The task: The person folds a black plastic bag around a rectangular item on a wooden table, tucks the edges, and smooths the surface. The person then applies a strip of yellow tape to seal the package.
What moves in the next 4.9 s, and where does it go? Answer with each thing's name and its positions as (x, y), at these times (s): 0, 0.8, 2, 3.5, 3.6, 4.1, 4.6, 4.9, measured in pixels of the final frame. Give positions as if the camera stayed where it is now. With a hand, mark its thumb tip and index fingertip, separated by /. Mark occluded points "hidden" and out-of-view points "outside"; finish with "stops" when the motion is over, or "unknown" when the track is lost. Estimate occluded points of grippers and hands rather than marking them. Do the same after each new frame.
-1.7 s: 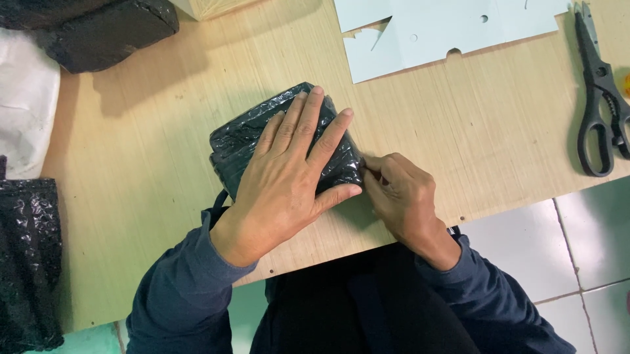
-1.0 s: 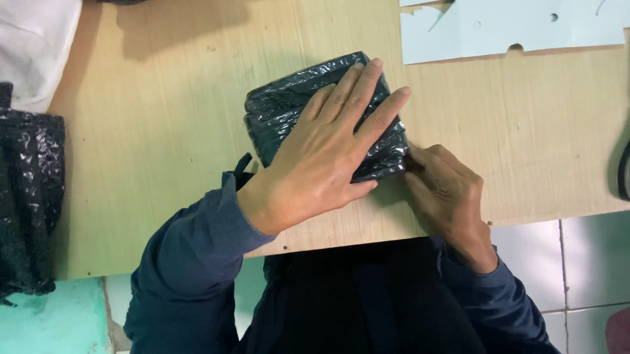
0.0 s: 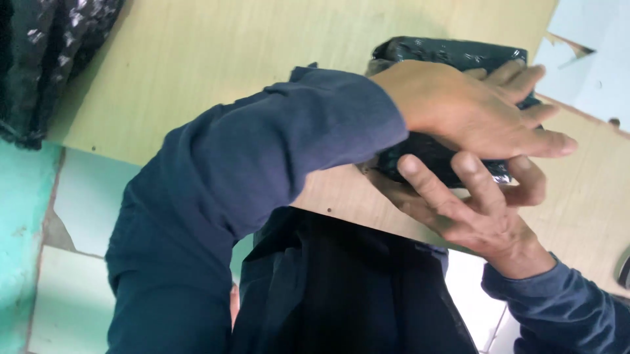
black plastic-wrapped package: (451, 113) (450, 109) (442, 124) (441, 132) (441, 133) (447, 131) (460, 132) (468, 134)
left hand: (573, 146)/(561, 102) (551, 158)/(553, 107) (604, 119)/(588, 72) (360, 89)/(368, 90) (361, 85)/(369, 88) (362, 82)/(382, 60) (502, 154)/(531, 130) (497, 170)/(521, 134)
right hand: (378, 179)/(383, 176) (360, 168)/(337, 160) (447, 169)/(465, 148) (463, 173)/(463, 158) (463, 173)/(462, 158) (466, 171)/(464, 156) (522, 160)/(530, 155) (515, 168)/(515, 147)

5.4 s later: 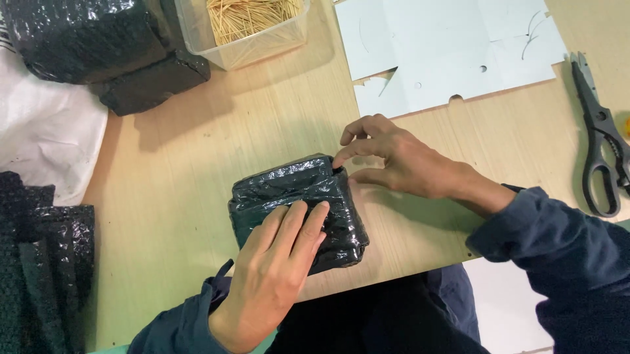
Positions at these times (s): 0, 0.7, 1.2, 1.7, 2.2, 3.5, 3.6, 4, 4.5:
black plastic-wrapped package: (297, 216) (297, 217) (295, 217) (294, 212) (288, 212) (296, 208) (302, 202) stops
left hand: (322, 232)/(323, 203) (320, 229)/(321, 200) (320, 226)/(321, 198) (337, 239)/(308, 194) (315, 231)/(310, 197) (365, 247)/(343, 189) (370, 241)/(349, 182) (373, 237)/(351, 178) (373, 241)/(356, 185)
right hand: (352, 182)/(336, 165) (347, 179)/(337, 169) (344, 177)/(331, 175) (339, 172)/(331, 163) (331, 206)/(317, 163) (343, 191)/(321, 155) (349, 187)/(330, 150) (351, 185)/(338, 147) (460, 154)/(464, 126)

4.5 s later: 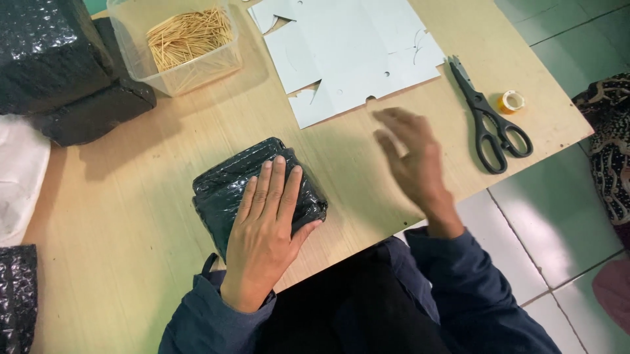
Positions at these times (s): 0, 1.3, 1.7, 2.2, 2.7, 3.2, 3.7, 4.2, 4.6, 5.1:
black plastic-wrapped package: (259, 199) (267, 168) (260, 169) stops
small yellow tape roll: (511, 101) (251, 124) (237, 143) (245, 158) (252, 165) (268, 171) (272, 168) (277, 173) (274, 176) (280, 175)
left hand: (322, 221)/(297, 168) (310, 183)/(279, 133) (245, 163)/(239, 117) (263, 178)/(241, 148) (258, 176)/(250, 156) (265, 167)/(259, 162) (272, 168)/(264, 173) (277, 167)/(266, 161) (277, 168)/(267, 160) (281, 171)/(269, 164)
right hand: (380, 137)/(378, 114) (285, 132)/(271, 98) (270, 157)/(261, 121) (284, 146)/(267, 136) (276, 151)/(271, 152) (284, 136)/(278, 147) (279, 136)/(274, 144) (275, 138)/(270, 144) stops

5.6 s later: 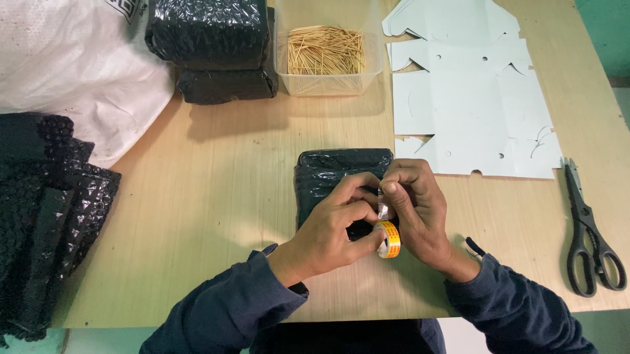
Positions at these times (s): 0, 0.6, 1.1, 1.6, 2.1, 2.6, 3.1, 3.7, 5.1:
small yellow tape roll: (388, 239) (376, 244) (367, 241) (365, 234) (370, 232) (367, 221) stops
left hand: (386, 231)/(377, 224) (375, 244)/(370, 231) (363, 238)/(356, 216) (362, 231)/(370, 208) (365, 236)/(375, 212) (358, 227)/(368, 202) (357, 228)/(366, 203) (359, 228)/(367, 202) (360, 227)/(366, 193)
right hand: (396, 181)/(384, 187) (378, 180)/(376, 185) (366, 168)/(363, 174) (354, 160)/(350, 162) (356, 151)/(352, 153) (352, 145)/(352, 147) (350, 148)/(352, 150) (347, 149)/(350, 153) (360, 139)/(368, 127)

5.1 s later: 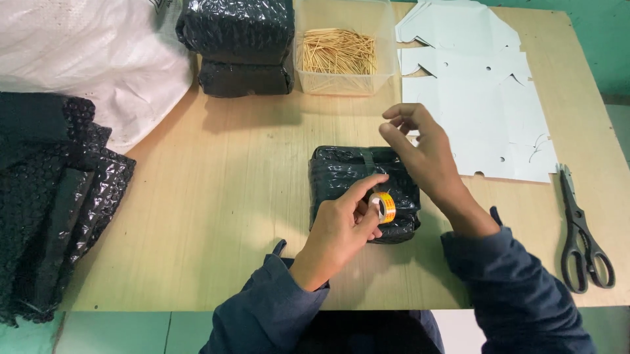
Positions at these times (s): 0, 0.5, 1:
left hand: (377, 211)/(382, 179) (367, 213)/(374, 173) (349, 144)/(363, 127)
right hand: (379, 127)/(385, 117) (393, 220)/(401, 196) (387, 224)/(396, 199)

